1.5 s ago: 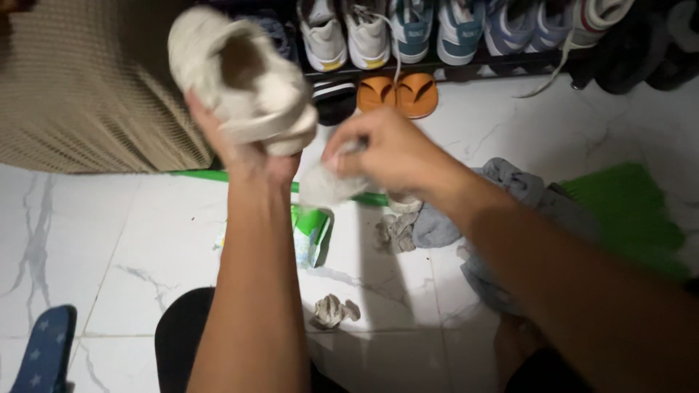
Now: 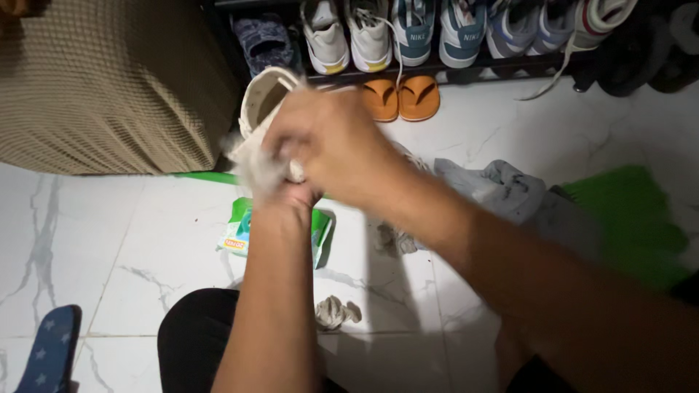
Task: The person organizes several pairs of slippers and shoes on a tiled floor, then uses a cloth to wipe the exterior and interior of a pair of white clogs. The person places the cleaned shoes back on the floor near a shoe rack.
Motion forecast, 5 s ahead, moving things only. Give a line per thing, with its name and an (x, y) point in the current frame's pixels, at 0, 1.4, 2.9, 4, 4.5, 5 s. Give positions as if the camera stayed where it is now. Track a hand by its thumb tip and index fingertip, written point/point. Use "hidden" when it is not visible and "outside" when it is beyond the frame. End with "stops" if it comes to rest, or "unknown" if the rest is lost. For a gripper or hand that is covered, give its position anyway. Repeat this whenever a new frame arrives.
white clog: (268, 115) (297, 134) (227, 101) (212, 92) (253, 130) (276, 123)
crumpled white cleaning wipe: (260, 166) (352, 138) (328, 108) (317, 106) (305, 77) (343, 72)
left hand: (270, 119)/(297, 101) (268, 91)/(312, 103) (243, 107)/(230, 87) (229, 109)/(228, 83) (238, 109)/(253, 98) (232, 108)/(273, 92)
right hand: (295, 141)/(276, 140) (360, 115)/(340, 130) (287, 124)/(285, 98) (273, 118)/(286, 105) (303, 68)/(295, 28) (348, 60)/(343, 49)

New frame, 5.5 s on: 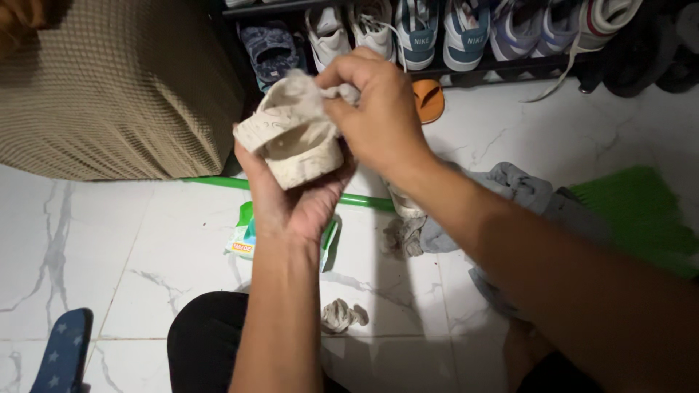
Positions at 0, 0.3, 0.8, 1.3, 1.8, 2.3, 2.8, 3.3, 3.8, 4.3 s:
white clog: (289, 133) (284, 125) (274, 124) (313, 133) (315, 145) (321, 147) (307, 135) (316, 146) (353, 160) (328, 154)
crumpled white cleaning wipe: (317, 96) (330, 103) (326, 137) hidden hidden hidden (373, 86) (373, 76) hidden hidden
left hand: (233, 130)/(299, 104) (231, 136)/(291, 102) (211, 122)/(273, 91) (279, 125)/(331, 112) (302, 136)/(336, 126) (300, 143)/(334, 129) (253, 146)/(315, 116) (264, 145)/(326, 126) (325, 144)/(377, 140) (309, 143)/(349, 142)
right hand: (332, 99)/(329, 84) (330, 109)/(325, 100) (334, 143)/(330, 137) (340, 157)/(338, 160) (339, 171)/(317, 166) (334, 170)/(318, 164) (403, 63)/(386, 60) (403, 74)/(396, 54) (342, 177)/(348, 174) (338, 180)/(318, 178)

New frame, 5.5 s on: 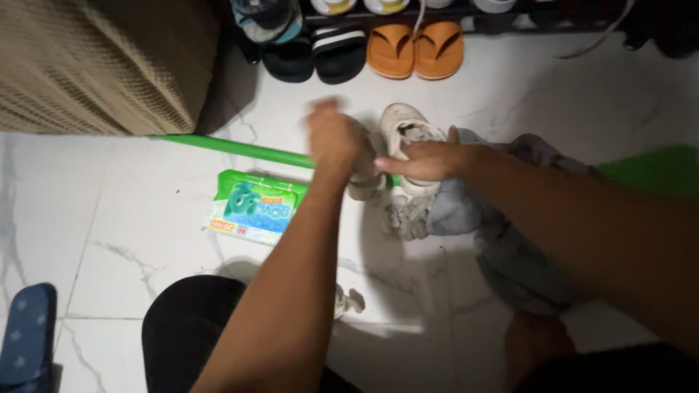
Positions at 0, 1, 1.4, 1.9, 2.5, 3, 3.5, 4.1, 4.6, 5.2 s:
white clog: (364, 162) (342, 155) (339, 157) (337, 160) (331, 151) (332, 146) (310, 135) (291, 133) (260, 111) (327, 159)
white clog: (412, 147) (410, 147) (407, 146) (403, 141) (383, 126) (377, 115) (343, 89) (307, 88) (300, 65) (380, 165)
crumpled white cleaning wipe: (415, 135) hidden hidden (434, 132) (418, 171) (410, 159) (382, 136) (350, 121) (352, 143) (397, 162)
left hand: (354, 124)/(339, 105) (385, 136)/(388, 123) (387, 138)/(387, 124) (363, 161)/(356, 155) (390, 168)/(372, 136) (372, 130)/(360, 143) (340, 102)/(358, 128) (313, 95)/(331, 114) (319, 91)/(312, 110) (377, 211)/(338, 156)
right hand: (380, 167)/(405, 149) (391, 183)/(402, 152) (406, 175)/(426, 162) (432, 115)/(439, 117) (424, 173)/(420, 170) (399, 126)/(393, 125) (374, 95)/(375, 101) (335, 112)/(339, 99) (353, 115)/(350, 106) (393, 150)/(404, 134)

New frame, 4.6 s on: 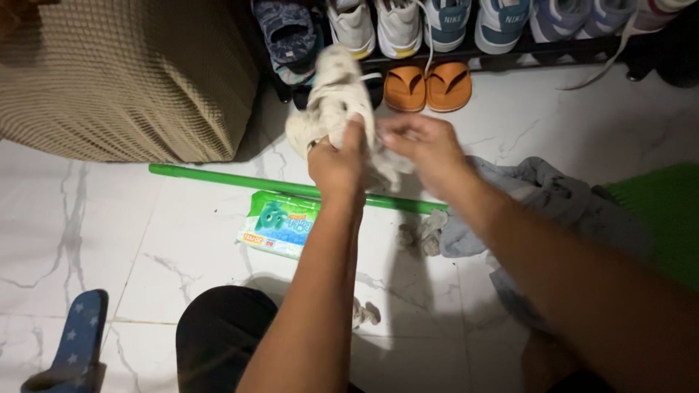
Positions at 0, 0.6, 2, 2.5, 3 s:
white clog: (308, 136) (362, 178) (363, 183) (363, 183) (356, 179)
white clog: (344, 98) (410, 183) (416, 181) (416, 181) (407, 183)
crumpled white cleaning wipe: (389, 162) (427, 180) (431, 225) (483, 169) (489, 200)
left hand: (361, 119)/(353, 135) (408, 225)/(373, 174) (407, 206)/(414, 231) (379, 209)/(377, 214) (362, 200)/(343, 194)
right hand: (389, 139)/(385, 131) (422, 170)/(432, 156) (425, 221)/(418, 203) (484, 153)/(494, 153) (395, 213)/(407, 203)

